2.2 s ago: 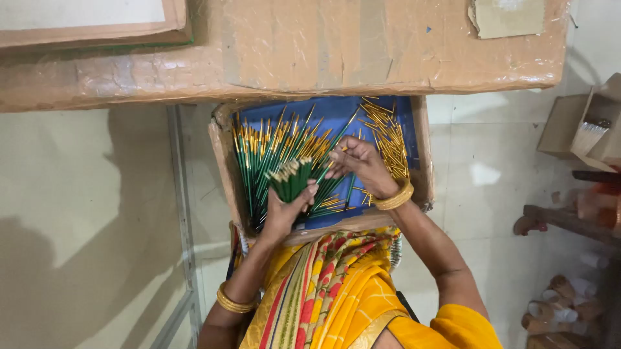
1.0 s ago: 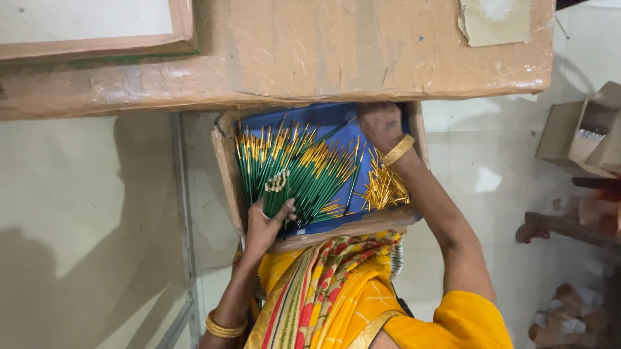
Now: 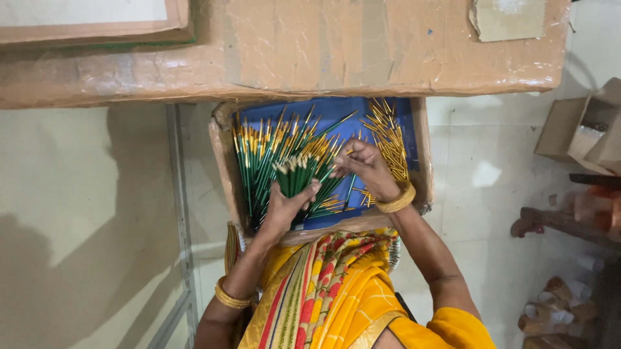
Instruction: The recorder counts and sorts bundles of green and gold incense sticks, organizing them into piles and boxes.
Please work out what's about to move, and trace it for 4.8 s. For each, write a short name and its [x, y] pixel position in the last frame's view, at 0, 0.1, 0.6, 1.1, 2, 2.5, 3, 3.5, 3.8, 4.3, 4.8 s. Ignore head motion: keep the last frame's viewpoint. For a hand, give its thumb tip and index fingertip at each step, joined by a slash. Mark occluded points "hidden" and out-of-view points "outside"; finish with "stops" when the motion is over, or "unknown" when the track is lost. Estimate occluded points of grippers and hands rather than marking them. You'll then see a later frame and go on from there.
bundle of green sticks: [294, 177] [306, 188] [281, 185] [295, 175] [279, 194] [292, 177] [287, 195] [295, 172] [298, 172] [289, 195] [285, 179]
left hand: [316, 187]/[315, 185] [314, 195]/[311, 187] [295, 193]/[287, 180] [317, 185]/[322, 176] [291, 201]/[292, 196] [314, 187]/[316, 181] [298, 201]/[294, 197] [318, 183]/[323, 173] [320, 183]/[325, 177] [302, 200]/[298, 192] [307, 188]/[307, 176]
right hand: [340, 160]/[342, 161] [339, 162]/[340, 162] [370, 126]/[370, 122] [353, 146]/[348, 147] [363, 129]/[363, 122] [345, 152]/[345, 154] [374, 107]/[375, 101] [359, 136]/[357, 136] [358, 145]/[355, 147] [367, 110]/[364, 93] [372, 109]/[372, 95]

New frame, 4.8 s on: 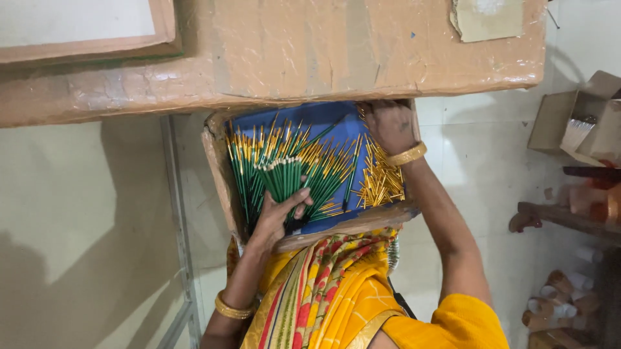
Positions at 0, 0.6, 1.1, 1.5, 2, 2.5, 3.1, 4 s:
bundle of green sticks: [282, 182] [295, 174] [288, 192] [284, 181] [292, 181] [293, 199] [284, 183] [279, 200]
left hand: [305, 191]/[304, 179] [319, 185]/[320, 175] [301, 200]/[298, 191] [304, 186]/[308, 181] [314, 188]/[317, 180] [297, 205]/[297, 195] [307, 192]/[310, 182] [290, 208]/[291, 201]
right hand: [366, 110]/[365, 96] [352, 143]/[351, 146] [363, 112]/[361, 100] [348, 133]/[348, 129] [348, 151]/[347, 154] [364, 137]/[361, 131] [348, 137]/[350, 135] [366, 126]/[365, 121]

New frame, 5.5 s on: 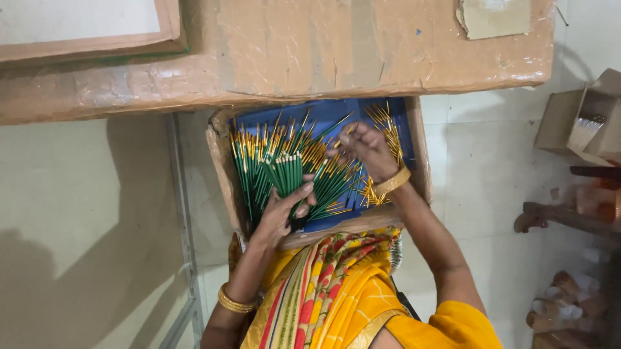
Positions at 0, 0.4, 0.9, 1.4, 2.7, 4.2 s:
bundle of green sticks: [286, 177] [293, 176] [286, 196] [290, 176] [291, 175] [287, 183]
left hand: [309, 186]/[312, 176] [312, 187]/[316, 181] [300, 202]/[298, 193] [311, 185]/[312, 178] [314, 183]/[311, 171] [302, 194]/[304, 196]
right hand: [346, 137]/[342, 135] [345, 152]/[344, 154] [364, 120]/[371, 117] [357, 131]/[357, 129] [377, 114]/[379, 102] [380, 120]/[372, 106]

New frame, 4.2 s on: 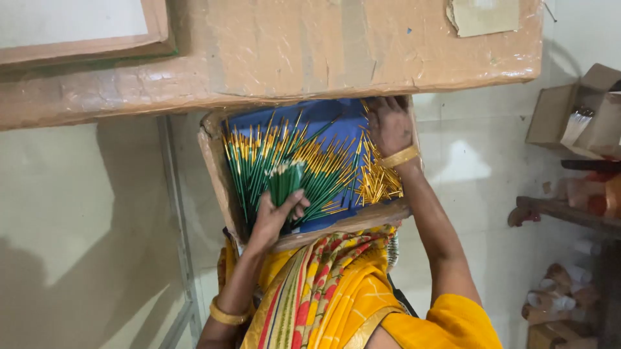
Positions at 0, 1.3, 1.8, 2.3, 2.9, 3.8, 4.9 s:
bundle of green sticks: [284, 183] [293, 173] [303, 176] [278, 197] [294, 181] [295, 179] [289, 183]
left hand: [300, 193]/[302, 196] [315, 181]/[318, 170] [324, 184]/[325, 176] [290, 200]/[294, 190] [317, 190]/[319, 182] [315, 186]/[320, 177] [307, 190]/[312, 179]
right hand: [376, 119]/[368, 105] [366, 124]/[365, 116] [344, 151]/[346, 152] [365, 116]/[368, 110] [336, 159]/[337, 160] [350, 147]/[348, 147] [354, 140]/[352, 140]

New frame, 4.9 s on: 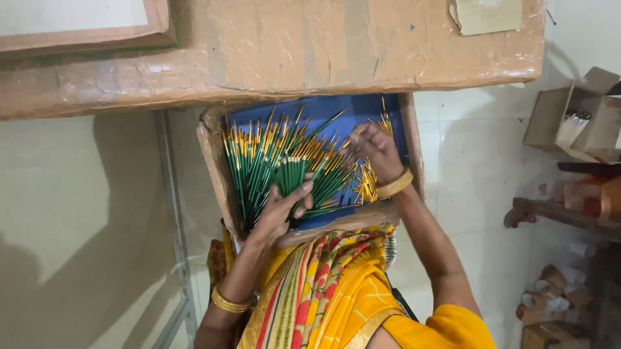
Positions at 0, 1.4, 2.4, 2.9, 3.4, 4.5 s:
bundle of green sticks: [290, 178] [318, 194] [314, 184] [327, 209] [325, 197] [287, 182]
pile of gold tips: [375, 165] [389, 134] [390, 142] [394, 144] [388, 139] [386, 144]
left hand: [308, 185]/[313, 175] [301, 203]/[312, 179] [323, 188]/[331, 176] [302, 218]/[317, 200] [314, 210]/[325, 180] [297, 192]/[300, 181]
right hand: [356, 136]/[353, 136] [372, 157]/[373, 148] [349, 171]/[343, 169] [379, 187]/[377, 183] [370, 161]/[367, 158] [367, 123]/[365, 123]

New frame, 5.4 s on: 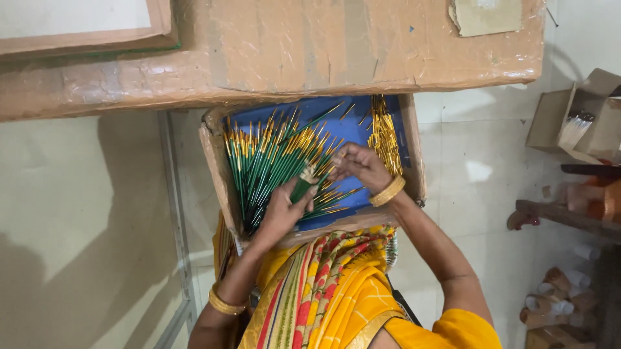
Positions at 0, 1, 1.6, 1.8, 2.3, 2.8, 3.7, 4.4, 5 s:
bundle of green sticks: [302, 186] [296, 183] [272, 191] [276, 184] [295, 181] [280, 199] [298, 181] [279, 194] [295, 177]
left hand: [316, 193]/[316, 185] [312, 191]/[315, 186] [284, 198]/[288, 191] [291, 191]/[292, 178] [312, 191]/[316, 183] [288, 206]/[289, 198] [310, 193]/[319, 186] [287, 201]/[292, 194] [308, 188]/[317, 179]
right hand: [337, 160]/[337, 161] [339, 162]/[341, 162] [360, 124]/[360, 121] [349, 127]/[353, 126] [332, 162]/[332, 164] [366, 101]/[366, 101] [345, 157]/[345, 161] [366, 106]/[365, 99] [347, 151]/[344, 153]

